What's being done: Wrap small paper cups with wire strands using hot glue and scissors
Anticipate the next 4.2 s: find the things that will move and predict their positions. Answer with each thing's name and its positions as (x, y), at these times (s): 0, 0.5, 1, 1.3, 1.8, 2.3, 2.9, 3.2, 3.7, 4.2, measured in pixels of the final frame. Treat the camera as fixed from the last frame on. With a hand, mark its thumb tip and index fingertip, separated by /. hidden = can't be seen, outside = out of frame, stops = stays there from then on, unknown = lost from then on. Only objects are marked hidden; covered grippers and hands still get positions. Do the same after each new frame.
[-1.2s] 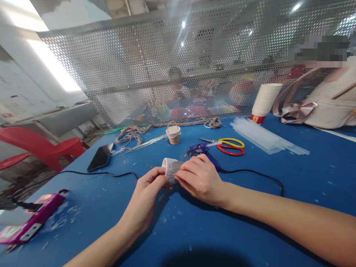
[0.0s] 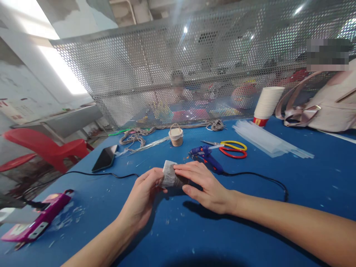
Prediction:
blue hot glue gun: (204, 154) (204, 154) (204, 154) (204, 154) (204, 154) (204, 154) (203, 152) (203, 151) (211, 162) (202, 201)
left hand: (166, 174)/(171, 177) (169, 174)/(173, 178) (160, 166)/(169, 170) (155, 164)/(167, 165) (168, 177)/(171, 175) (157, 170)/(166, 174) (164, 169)/(167, 180) (162, 173)/(165, 178) unknown
right hand: (183, 189)/(173, 174) (180, 195)/(174, 173) (182, 192)/(174, 176) (177, 193)/(175, 166) (176, 191)/(178, 156) (189, 181)/(183, 163) (202, 159)/(201, 155) (203, 158)/(202, 156) (213, 169)/(207, 154) (203, 199)/(199, 198)

